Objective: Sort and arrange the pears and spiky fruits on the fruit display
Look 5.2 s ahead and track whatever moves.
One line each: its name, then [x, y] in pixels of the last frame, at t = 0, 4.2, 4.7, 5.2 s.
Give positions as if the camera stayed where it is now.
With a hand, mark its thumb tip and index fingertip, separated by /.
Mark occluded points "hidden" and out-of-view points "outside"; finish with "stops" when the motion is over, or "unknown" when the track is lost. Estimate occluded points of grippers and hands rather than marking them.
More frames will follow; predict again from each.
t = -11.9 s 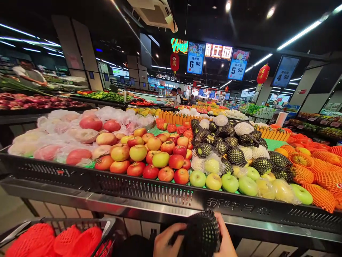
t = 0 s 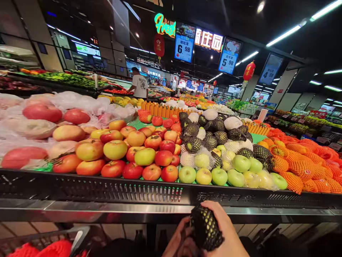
green apple with removable black net: [206, 227] [227, 151] stops
green apple with removable black net: [193, 145] [195, 134] [197, 226] [199, 226]
right hand: [205, 244]/[203, 204] [194, 137]/[199, 128] [203, 222]/[199, 206] [207, 236]/[208, 227]

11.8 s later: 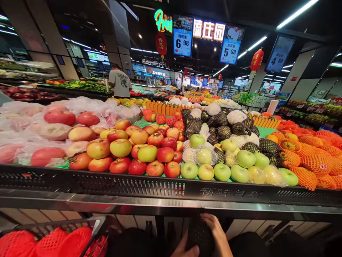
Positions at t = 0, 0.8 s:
green apple with removable black net: [200, 236] [196, 218]
left hand: [196, 249]/[201, 225] [204, 236]/[190, 202]
right hand: [200, 247]/[198, 220] [205, 233]/[207, 212]

